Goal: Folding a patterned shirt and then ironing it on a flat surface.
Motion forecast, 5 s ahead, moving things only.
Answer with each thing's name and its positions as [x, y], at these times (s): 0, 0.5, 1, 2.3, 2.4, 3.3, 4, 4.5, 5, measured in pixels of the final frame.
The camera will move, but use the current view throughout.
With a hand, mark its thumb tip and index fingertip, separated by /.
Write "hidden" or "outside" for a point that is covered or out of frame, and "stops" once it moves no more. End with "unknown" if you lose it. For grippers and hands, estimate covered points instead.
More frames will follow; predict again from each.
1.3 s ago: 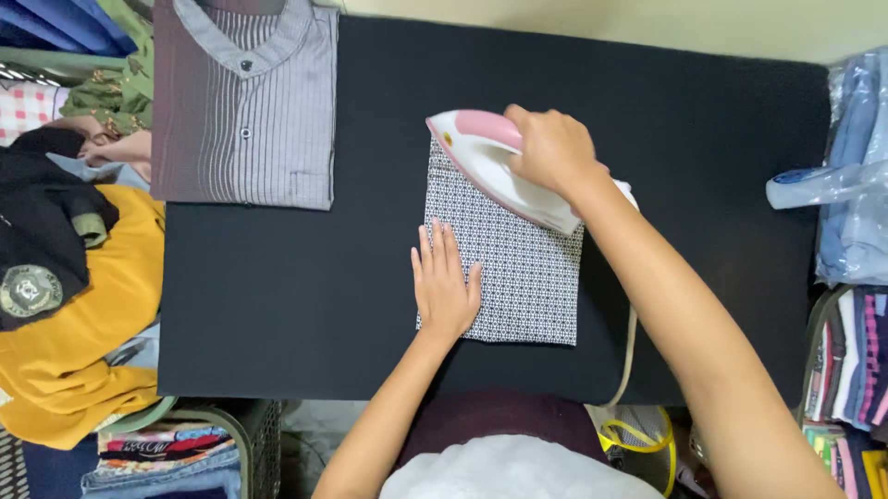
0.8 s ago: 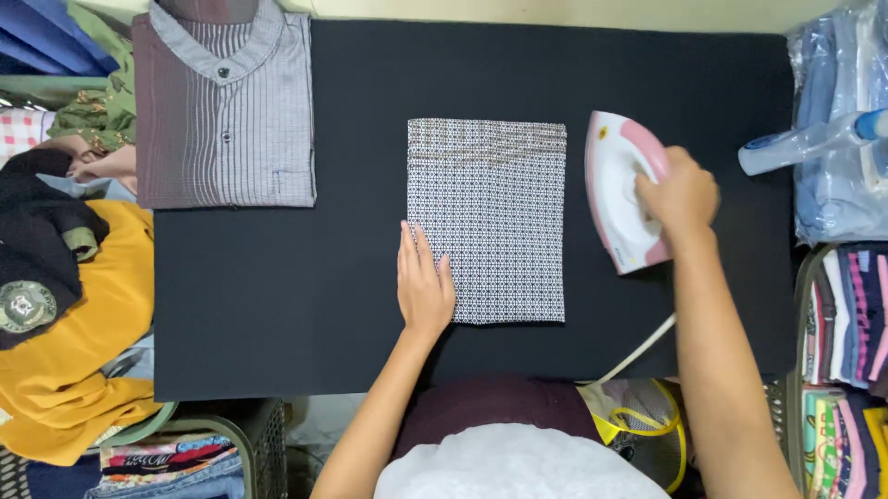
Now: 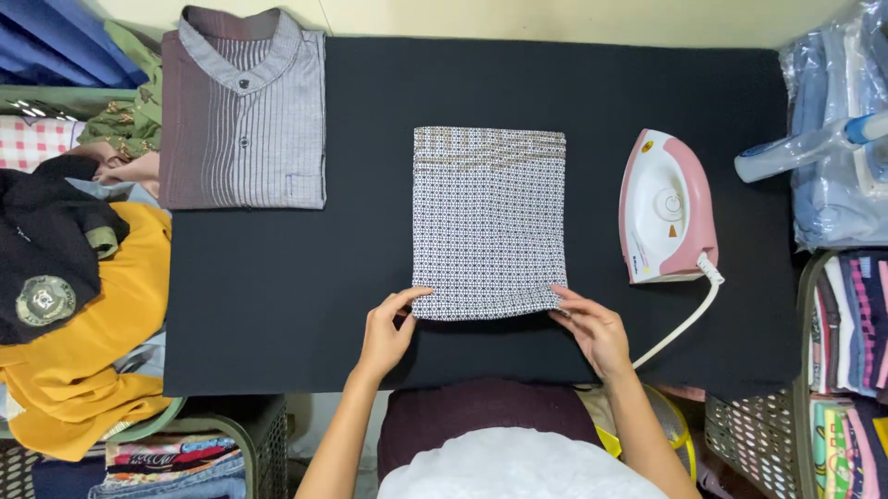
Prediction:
black and white patterned shirt: [490, 223] [486, 223] [490, 223] [469, 258] [468, 258] [469, 251] [385, 225] [263, 120] [253, 121]
left hand: [413, 311]/[428, 287] [420, 306]/[426, 288] [417, 303]/[423, 282] [376, 257]/[377, 265] [338, 239]/[352, 247] [393, 246]/[394, 254] [313, 209]/[311, 202] [185, 114]/[181, 122] [181, 162]/[183, 174]
right hand: [571, 314]/[565, 293] [547, 285]/[557, 281] [561, 306]/[552, 276] [539, 256]/[537, 250] [543, 250]/[541, 249] [532, 239]/[533, 237] [456, 201]/[456, 193] [324, 103]/[334, 93] [326, 149]/[331, 155]

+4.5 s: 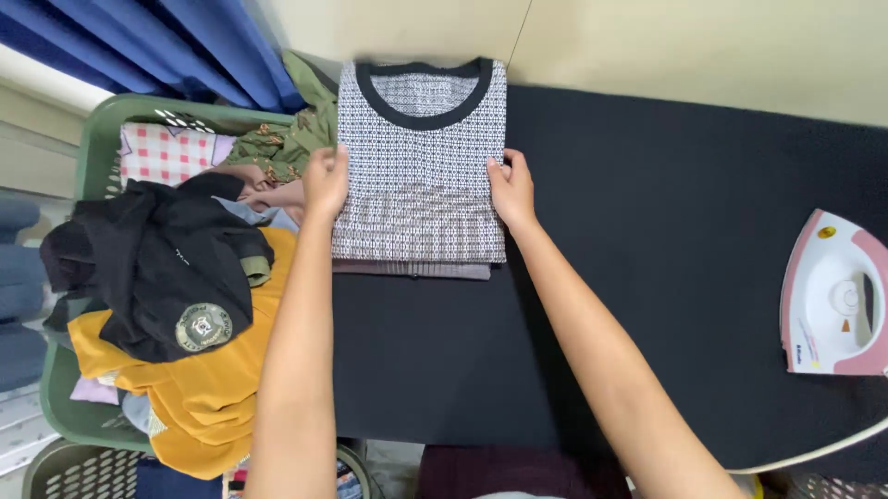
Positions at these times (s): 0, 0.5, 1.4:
black and white patterned shirt: [420, 164] [419, 168] [401, 170]
left hand: [341, 147]/[330, 151] [342, 200]/[335, 209] [221, 312]/[224, 343]
right hand: [491, 157]/[498, 146] [482, 203]/[482, 207] [460, 279]/[470, 241]

